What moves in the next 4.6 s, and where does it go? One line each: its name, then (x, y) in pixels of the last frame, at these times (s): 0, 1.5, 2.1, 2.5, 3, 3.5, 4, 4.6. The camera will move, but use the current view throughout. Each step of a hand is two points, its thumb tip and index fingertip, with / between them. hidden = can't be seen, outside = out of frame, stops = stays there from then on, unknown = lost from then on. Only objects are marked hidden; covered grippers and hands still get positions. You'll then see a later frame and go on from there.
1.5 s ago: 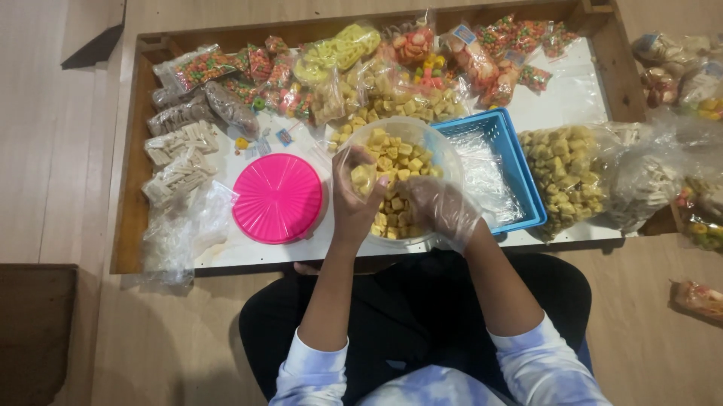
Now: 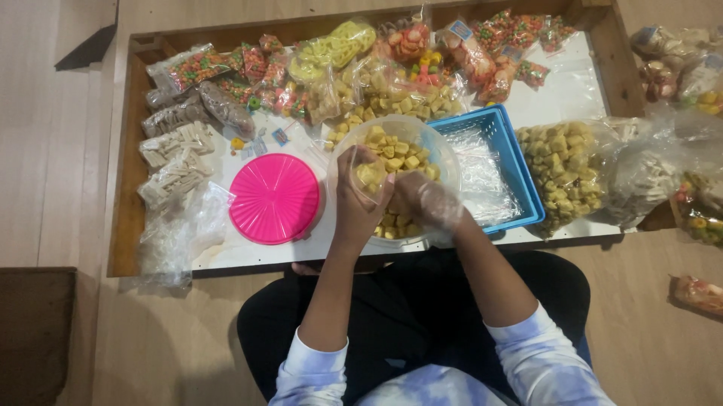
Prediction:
small clear plastic bag of yellow snack cubes: (368, 177) (369, 180) (365, 173) (367, 175) (382, 179) (396, 181) (382, 180) (395, 188)
handful of yellow snack cubes: hidden hidden hidden hidden (420, 147) (422, 160) (444, 146) (413, 169)
left hand: (391, 178)/(361, 147) (397, 184)/(378, 156) (383, 172)/(366, 152) (394, 183)/(364, 143) (406, 193)/(372, 148) (415, 198)/(386, 154) (398, 188)/(371, 155) (416, 205)/(392, 160)
right hand: (394, 187)/(395, 187) (421, 175)/(415, 156) (406, 208)/(401, 202) (388, 207)/(396, 206) (411, 166)/(422, 138) (405, 168)/(426, 148) (426, 158)/(443, 138) (411, 181)/(409, 158)

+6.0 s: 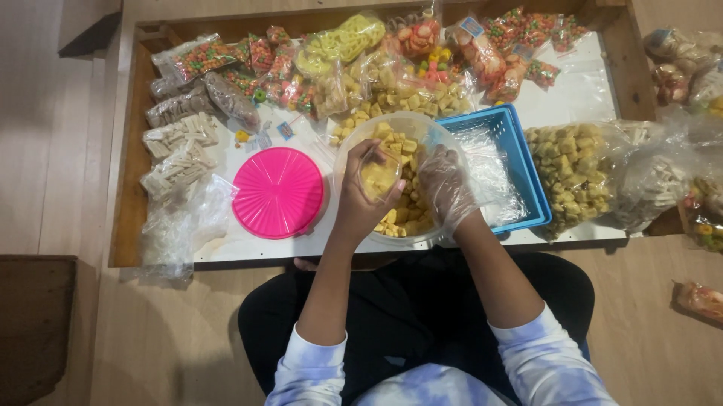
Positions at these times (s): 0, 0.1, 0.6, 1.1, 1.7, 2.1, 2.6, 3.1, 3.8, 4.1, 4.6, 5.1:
small clear plastic bag of yellow snack cubes: (378, 177) (378, 177) (378, 177) (378, 177) (386, 175) (387, 178) (387, 180) (392, 179) (380, 189) (376, 188) (372, 197) (366, 178)
handful of yellow snack cubes: hidden hidden hidden hidden (427, 161) (402, 159) (395, 163) hidden hidden hidden hidden hidden
left hand: (401, 183)/(373, 141) (402, 183)/(374, 140) (400, 183)/(374, 141) (401, 184)/(375, 141) (407, 186)/(382, 140) (411, 189)/(385, 140) (411, 192)/(388, 142) (413, 191)/(393, 146) (389, 183)/(372, 142) (388, 182)/(369, 141) (368, 189)/(355, 143) (388, 180)/(366, 143)
right hand: (406, 164)/(416, 163) (405, 167)/(414, 165) (414, 181)/(417, 171) (412, 182)/(407, 175) (406, 167)/(407, 147) (409, 167)/(393, 164) (407, 172)/(389, 171) (409, 163)/(404, 119) (419, 146)/(420, 121) (403, 153)/(412, 131) (395, 193)/(392, 187) (401, 166)/(399, 157)

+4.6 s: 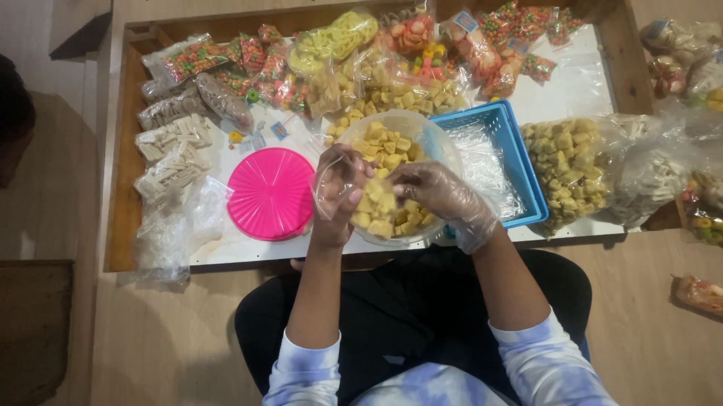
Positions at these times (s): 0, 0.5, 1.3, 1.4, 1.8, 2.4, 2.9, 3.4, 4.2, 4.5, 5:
small clear plastic bag of yellow snack cubes: (367, 200) (360, 181) (367, 178) (373, 180) (370, 179) (369, 176) (370, 176) (371, 176) (378, 181) stops
handful of yellow snack cubes: hidden hidden hidden hidden hidden hidden hidden hidden (427, 149) (401, 178) (393, 172)
left hand: (362, 192)/(348, 146) (382, 182)/(359, 145) (386, 178)/(365, 143) (392, 184)/(372, 144) (391, 183)/(371, 145) (387, 180)/(367, 144) (387, 181)/(367, 144) (389, 181)/(369, 145) (394, 186)/(377, 145) (403, 196)/(382, 152) (398, 195)/(380, 150)
right hand: (390, 195)/(387, 189) (396, 167)/(394, 158) (414, 149)/(406, 149) (432, 144)/(425, 130) (410, 160)/(411, 148) (390, 237)/(393, 210) (379, 220)/(392, 210) (392, 238)/(396, 217) (423, 143)/(419, 143) (387, 182)/(390, 168) (391, 169)/(383, 153)

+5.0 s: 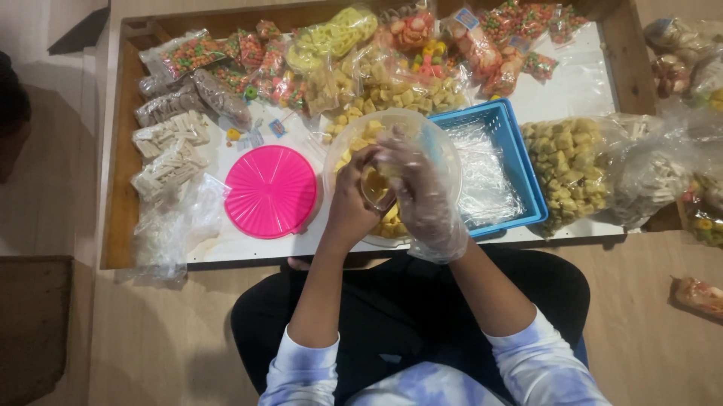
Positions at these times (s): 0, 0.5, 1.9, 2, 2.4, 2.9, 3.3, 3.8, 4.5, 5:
small clear plastic bag of yellow snack cubes: (376, 185) (377, 181) (359, 175) (359, 176) (361, 174) (367, 175) (379, 182) (376, 182) (357, 179) (381, 183)
handful of yellow snack cubes: hidden hidden hidden hidden hidden (421, 136) (396, 166) hidden hidden hidden
left hand: (396, 194)/(377, 149) (395, 186)/(380, 148) (380, 176)/(354, 140) (380, 175)/(354, 139) (382, 176)/(358, 142) (386, 175)/(362, 139) (405, 200)/(380, 147) (403, 197)/(381, 149) (383, 184)/(356, 139) (388, 195)/(368, 144)
right hand: (388, 168)/(380, 153) (419, 164)/(400, 148) (385, 211)/(386, 186) (387, 217)/(386, 190) (388, 192)/(393, 187) (406, 146)/(412, 124) (378, 183)/(396, 152) (394, 175)/(382, 175) (403, 151)/(403, 140) (398, 173)/(404, 187)

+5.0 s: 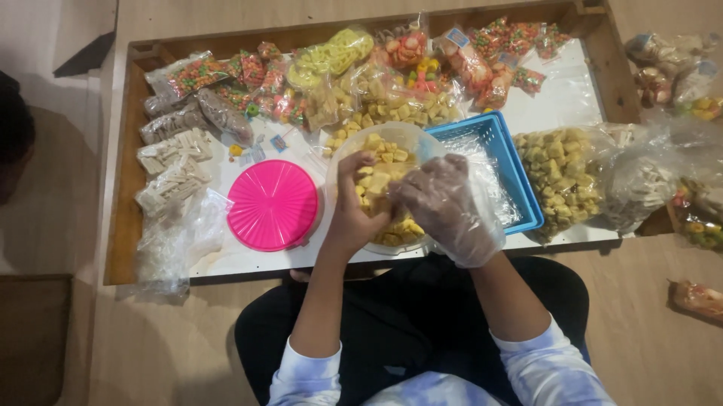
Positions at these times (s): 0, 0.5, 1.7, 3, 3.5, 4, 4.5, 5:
small clear plastic bag of yellow snack cubes: (381, 192) (390, 201) stops
left hand: (388, 204)/(368, 155) (371, 199)/(370, 189) (376, 194)/(377, 189) (420, 221)/(361, 157) (403, 201)/(381, 174) (390, 189)/(382, 178) (388, 191)/(369, 172) (395, 199)/(371, 172)
right hand: (397, 182)/(403, 195) (410, 184)/(418, 189) (407, 195)/(395, 186) (407, 186)/(406, 196) (414, 178)/(415, 183) (408, 173)/(413, 181) (405, 177)/(409, 182) (404, 181)/(410, 186)

